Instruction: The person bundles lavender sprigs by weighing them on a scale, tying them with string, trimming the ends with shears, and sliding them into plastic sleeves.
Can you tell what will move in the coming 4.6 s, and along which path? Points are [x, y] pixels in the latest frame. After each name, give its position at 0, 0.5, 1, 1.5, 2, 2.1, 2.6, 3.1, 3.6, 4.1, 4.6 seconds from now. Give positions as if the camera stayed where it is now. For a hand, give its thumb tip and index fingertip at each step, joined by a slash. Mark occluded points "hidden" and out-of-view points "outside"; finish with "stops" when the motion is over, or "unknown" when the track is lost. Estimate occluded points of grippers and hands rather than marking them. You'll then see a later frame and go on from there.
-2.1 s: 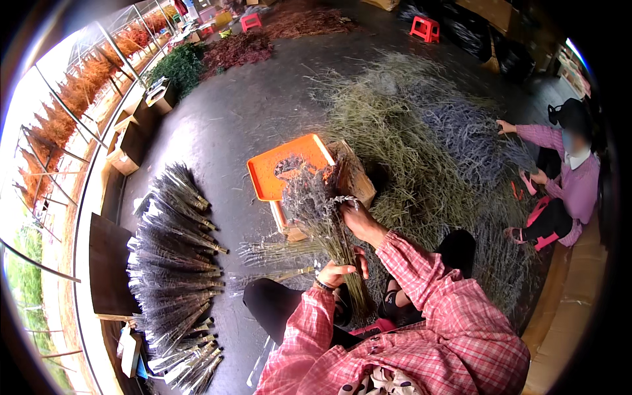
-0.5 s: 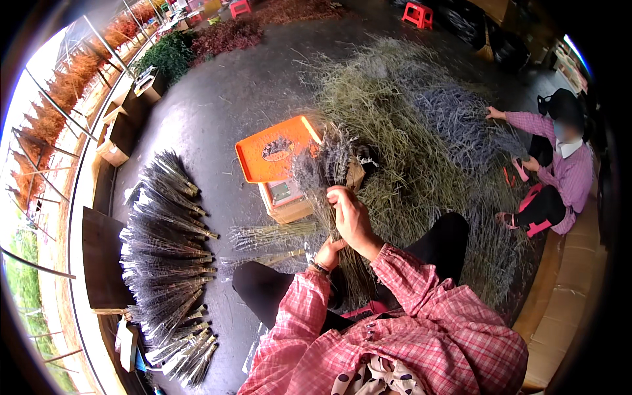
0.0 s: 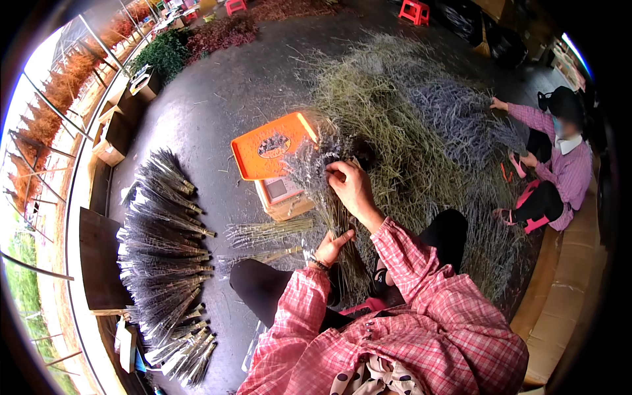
left hand: [352, 231]/[355, 233] [354, 234]/[350, 225] [351, 230]/[349, 232] [343, 235]/[348, 227] [349, 245]/[358, 235] [349, 244]/[358, 233] [348, 234]/[350, 227] [361, 239]/[360, 236] [346, 225]/[348, 221] [355, 229]/[354, 224] [358, 231]/[354, 224]
right hand: [330, 175]/[331, 169] [327, 190]/[328, 184] [325, 196]/[323, 191] [350, 180]/[345, 180] [345, 175]/[339, 166] [345, 176]/[339, 166] [348, 181]/[334, 172] [336, 184]/[341, 184] [332, 193]/[332, 178] [344, 178]/[346, 180] [339, 188]/[341, 185]

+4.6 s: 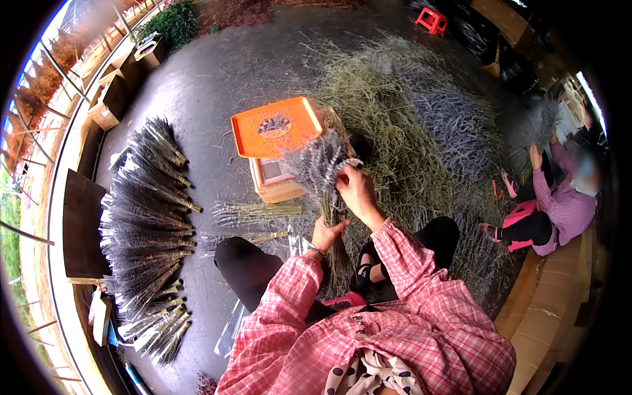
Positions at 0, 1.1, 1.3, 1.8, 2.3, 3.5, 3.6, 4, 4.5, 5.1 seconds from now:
bunch of dried lavender sprigs: [328, 197] [286, 176] [288, 169] [285, 158] [269, 178] [318, 203] [320, 201] [323, 195] [318, 196] [311, 197]
orange-handled shears: hidden hidden hidden hidden [392, 261] hidden hidden [386, 206] [374, 193] [370, 192]
left hand: [349, 222]/[345, 216] [297, 179]/[302, 162] [289, 166]/[295, 148] [278, 135]/[278, 133] [244, 160]/[249, 160] [307, 194]/[306, 192] [308, 191]/[309, 190] [306, 190]/[309, 193] [303, 191]/[306, 194] [299, 192]/[301, 194]
right hand: [337, 176]/[340, 174] [327, 211]/[329, 200] [333, 208]/[336, 201] [353, 171]/[347, 144] [389, 271]/[400, 263] [400, 249]/[400, 243] [397, 244]/[397, 238] [381, 213]/[381, 213] [367, 189]/[370, 198] [363, 190]/[365, 194]

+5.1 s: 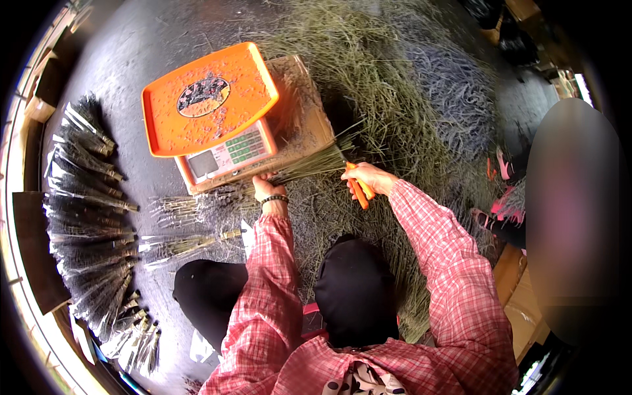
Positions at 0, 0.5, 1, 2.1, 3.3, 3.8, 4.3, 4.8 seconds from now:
bunch of dried lavender sprigs: [275, 179] [278, 182] [279, 178] [268, 176] [271, 187] [268, 202] [238, 239] [222, 258]
orange-handled shears: [354, 180] [361, 181] [360, 166] [358, 187] [359, 223] [362, 236] [364, 248] [366, 261]
left hand: [258, 171]/[261, 175] [267, 169]/[271, 171] [263, 168]/[265, 174] [246, 165]/[248, 172] [247, 175]/[250, 184] [239, 186]/[239, 182] [202, 213]/[205, 188] [207, 242]/[198, 206]
right hand: [345, 177]/[348, 182] [353, 174]/[354, 179] [353, 175]/[357, 180] [341, 183]/[345, 185] [340, 211]/[341, 217] [388, 191]/[390, 177] [375, 229]/[386, 226] [377, 249]/[386, 249]

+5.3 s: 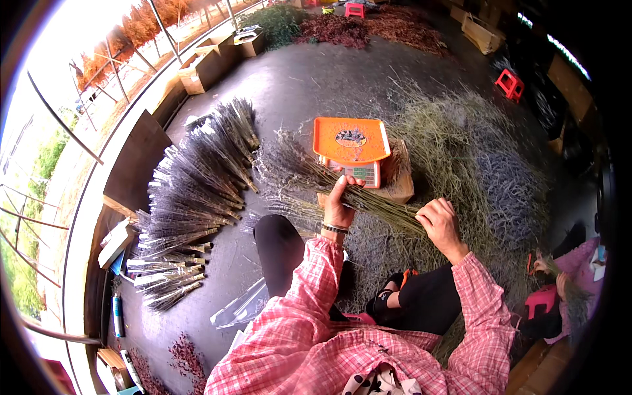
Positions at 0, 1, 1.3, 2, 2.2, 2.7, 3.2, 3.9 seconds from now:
bunch of dried lavender sprigs: [343, 190] [485, 196] [486, 224] [458, 217] [453, 211] [484, 193] [436, 197] [379, 162]
left hand: [342, 178]/[345, 172] [446, 180]/[444, 148] [407, 205]/[414, 188] [428, 169]/[430, 174] [422, 222]/[421, 227] [384, 191]/[391, 189] [403, 229]/[440, 249] [390, 193]/[393, 198]
right hand: [421, 216]/[424, 216] [485, 218]/[488, 213] [492, 234]/[494, 232] [476, 195]/[475, 195] [467, 185]/[468, 186] [499, 170]/[499, 170] [444, 166]/[445, 168] [412, 191]/[413, 168]

